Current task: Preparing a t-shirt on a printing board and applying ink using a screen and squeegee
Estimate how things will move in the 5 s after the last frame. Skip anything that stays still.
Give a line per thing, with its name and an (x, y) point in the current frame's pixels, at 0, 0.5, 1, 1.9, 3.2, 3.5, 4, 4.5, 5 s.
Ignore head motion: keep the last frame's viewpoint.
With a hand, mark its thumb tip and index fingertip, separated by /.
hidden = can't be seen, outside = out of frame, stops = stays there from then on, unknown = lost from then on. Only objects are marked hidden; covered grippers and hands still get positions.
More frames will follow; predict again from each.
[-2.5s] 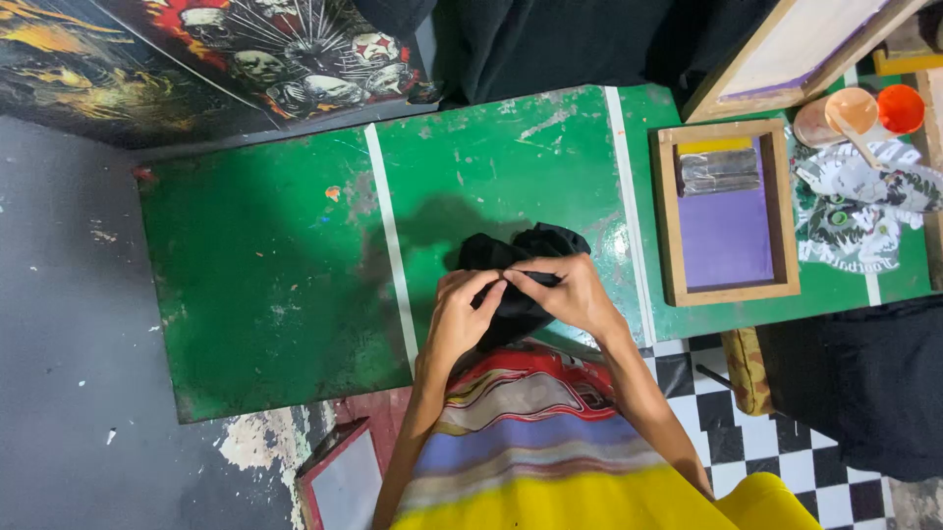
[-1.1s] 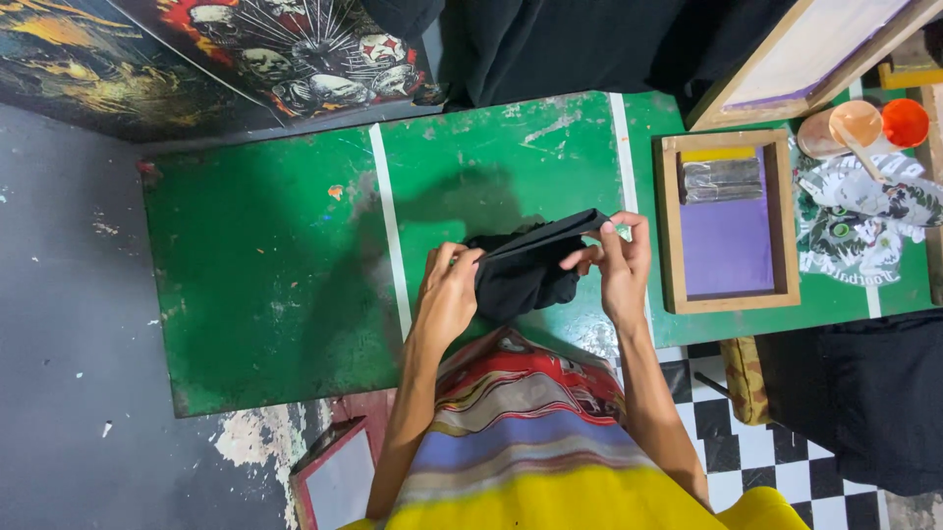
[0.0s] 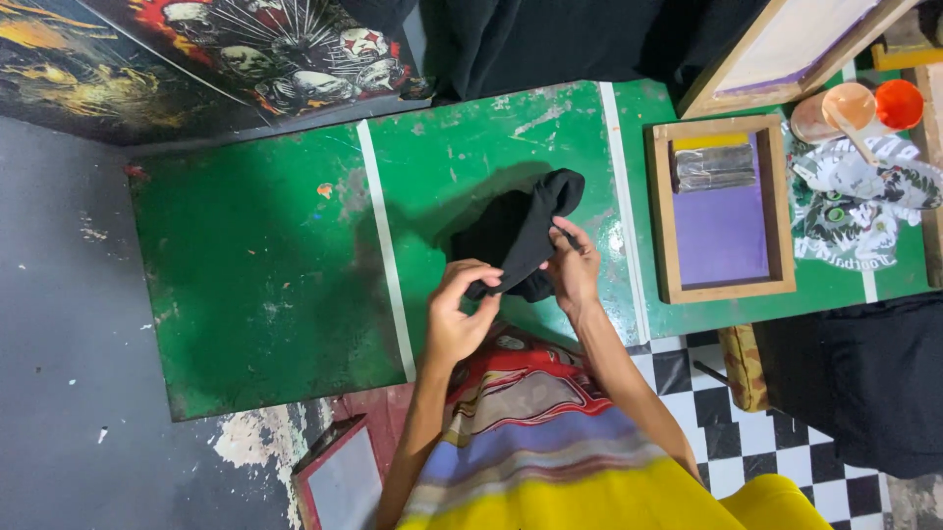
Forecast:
black t-shirt: (516, 238) (515, 233) (514, 246) (525, 241) (507, 251) (514, 227) (518, 225) (495, 246) (526, 242)
left hand: (495, 288)/(498, 274) (511, 287)/(491, 244) (464, 282)/(475, 268) (469, 266)/(459, 273) (465, 271)/(463, 289) (478, 260)/(467, 244) (487, 262)/(472, 246) (487, 273)/(482, 274) (451, 288)/(449, 289)
right hand: (550, 231)/(554, 221) (488, 270)/(492, 253) (509, 283)/(506, 271) (596, 214)/(558, 213) (541, 232)/(544, 214) (484, 269)/(487, 265) (481, 266)/(483, 255) (501, 236)/(509, 234) (598, 174)/(609, 182)

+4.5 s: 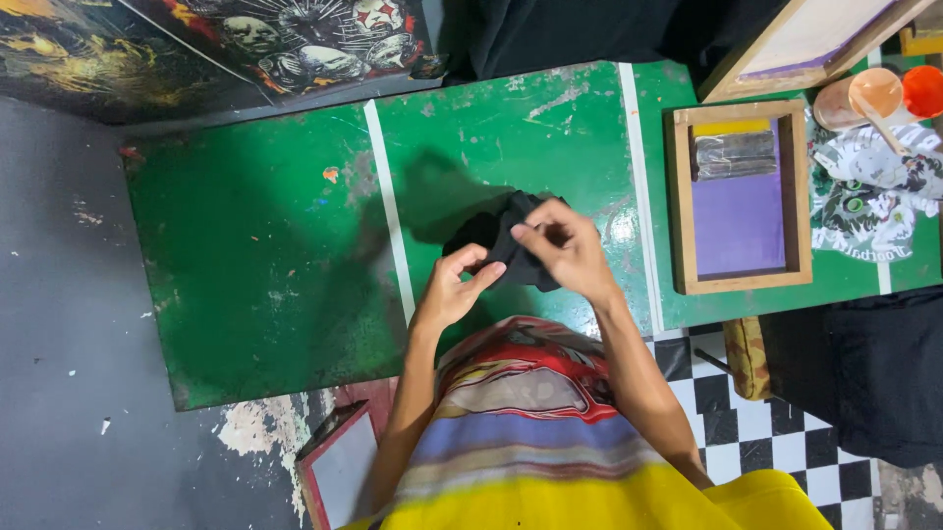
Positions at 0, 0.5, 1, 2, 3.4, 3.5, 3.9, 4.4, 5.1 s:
black t-shirt: (508, 240) (542, 237) (521, 239) (517, 240) (537, 272) (536, 278) (501, 200) (505, 179) (502, 179)
left hand: (498, 267)/(494, 268) (464, 283)/(461, 283) (496, 287)/(492, 280) (494, 247)/(482, 254) (481, 267)/(508, 272) (448, 271)/(470, 269) (460, 231)/(447, 237) (474, 269)/(473, 266) (488, 271)/(483, 267)
right hand: (515, 229)/(524, 227) (618, 167)/(630, 176) (504, 289)/(504, 286) (523, 270)/(504, 215) (587, 226)/(535, 260) (610, 200)/(544, 221) (533, 244)/(519, 239) (492, 248)/(506, 258) (481, 255)/(506, 239)

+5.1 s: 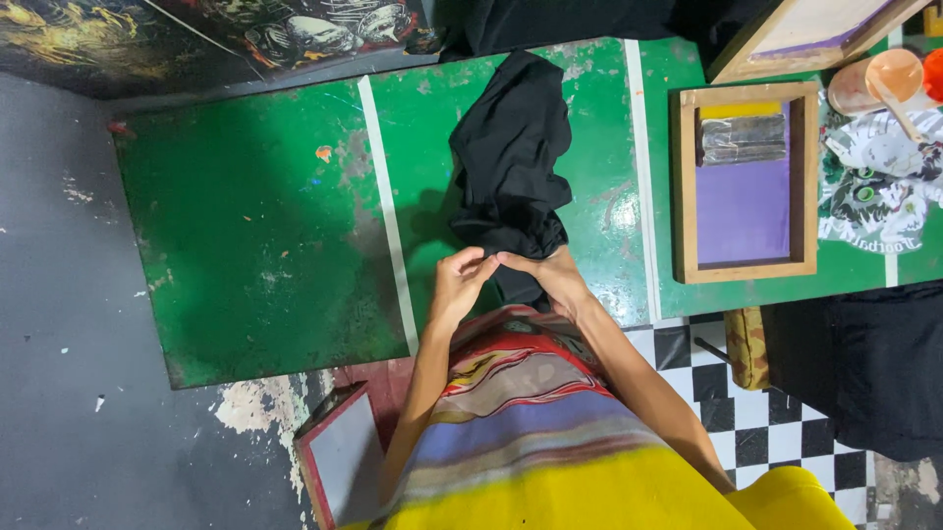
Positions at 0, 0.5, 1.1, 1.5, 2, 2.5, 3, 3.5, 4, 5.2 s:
left hand: (494, 261)/(489, 256) (457, 246)/(461, 243) (431, 239)/(447, 229) (468, 272)/(469, 268) (472, 240)/(461, 247) (469, 249)/(471, 239) (433, 259)/(438, 248) (424, 269)/(425, 267) (523, 265)/(529, 242) (519, 260)/(512, 243)
right hand: (488, 246)/(513, 229) (540, 226)/(555, 219) (599, 222)/(595, 206) (553, 281)/(560, 276) (513, 249)/(523, 226) (495, 271)/(513, 234) (525, 230)/(539, 212) (562, 221)/(566, 212) (528, 260)/(513, 260) (528, 243)/(535, 242)

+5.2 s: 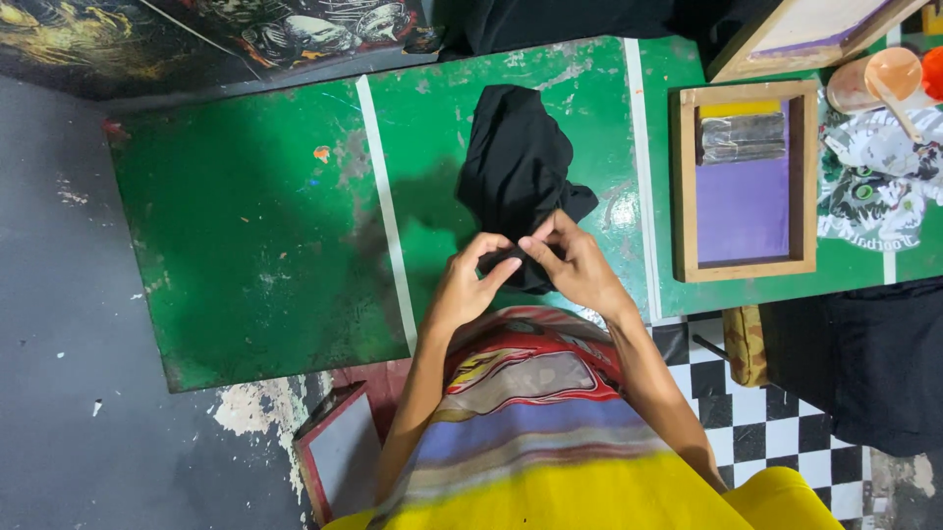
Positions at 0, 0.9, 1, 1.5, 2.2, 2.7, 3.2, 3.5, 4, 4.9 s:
black t-shirt: (519, 174) (525, 177) (526, 178) (525, 170) (529, 167) (497, 192) (511, 208) (508, 187) (514, 194) (517, 194)
left hand: (516, 262)/(510, 244) (469, 239)/(475, 230) (475, 232)/(492, 224) (533, 260)/(543, 260) (519, 276)/(522, 255) (393, 236)/(406, 208) (526, 282)/(519, 253) (522, 259)/(515, 231) (512, 253)/(512, 244) (523, 257)/(529, 242)
right hand: (525, 244)/(532, 243) (619, 187)/(610, 183) (648, 185)/(635, 176) (547, 251)/(581, 230) (529, 265)/(540, 226) (543, 239)/(541, 231) (575, 190)/(536, 169) (541, 230)/(543, 201) (561, 243)/(557, 227) (557, 234)/(544, 188)

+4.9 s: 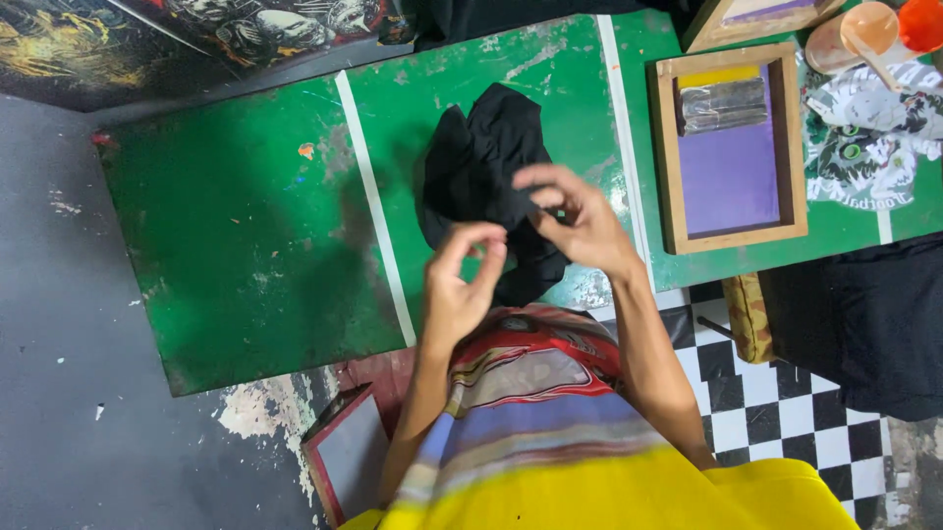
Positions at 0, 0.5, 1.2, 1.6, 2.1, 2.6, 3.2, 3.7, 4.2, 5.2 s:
black t-shirt: (491, 184) (487, 191) (493, 195) (491, 187) (497, 202) (493, 197) (480, 203) (482, 200) (504, 206) (494, 201)
left hand: (500, 246)/(505, 230) (516, 275)/(500, 273) (451, 237)/(459, 236) (528, 310)/(530, 276) (470, 286)/(467, 235) (440, 271)/(432, 278) (427, 259)/(424, 266) (472, 278)/(459, 292) (463, 299)/(455, 316) (438, 291)/(426, 317)
right hand: (535, 221)/(518, 177) (521, 272)/(535, 270) (534, 275)/(541, 285) (532, 297)/(538, 299) (560, 267)/(565, 277) (536, 275)/(542, 280) (537, 274)/(546, 284) (539, 272)/(547, 281) (696, 132)/(693, 145) (605, 179)/(617, 155)

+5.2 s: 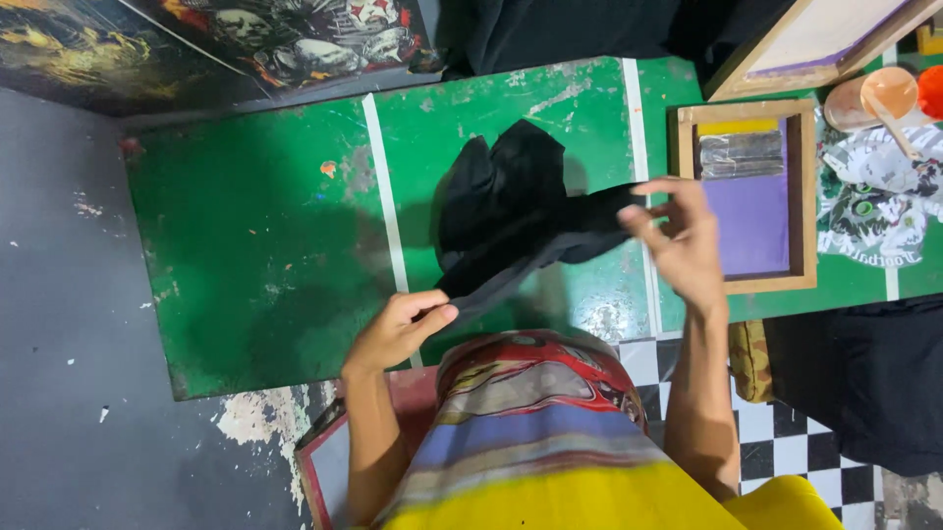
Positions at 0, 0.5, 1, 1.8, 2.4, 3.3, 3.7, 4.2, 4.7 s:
black t-shirt: (513, 224) (520, 221) (517, 234) (519, 232) (517, 274) (503, 276) (520, 281) (497, 284) (516, 252)
left hand: (451, 307)/(438, 332) (499, 331)/(469, 341) (495, 338)/(477, 351) (513, 313)/(492, 333) (493, 383)/(446, 394) (500, 360)/(472, 380) (462, 366)/(424, 395) (478, 347)/(454, 364) (434, 259)/(436, 247)
right hand: (622, 210)/(634, 188) (512, 318)/(512, 316) (617, 231)/(616, 238) (573, 307)/(577, 318) (687, 226)/(688, 236) (568, 300)/(576, 306) (685, 194)/(696, 204) (587, 286)/(593, 292) (664, 197)/(714, 187)

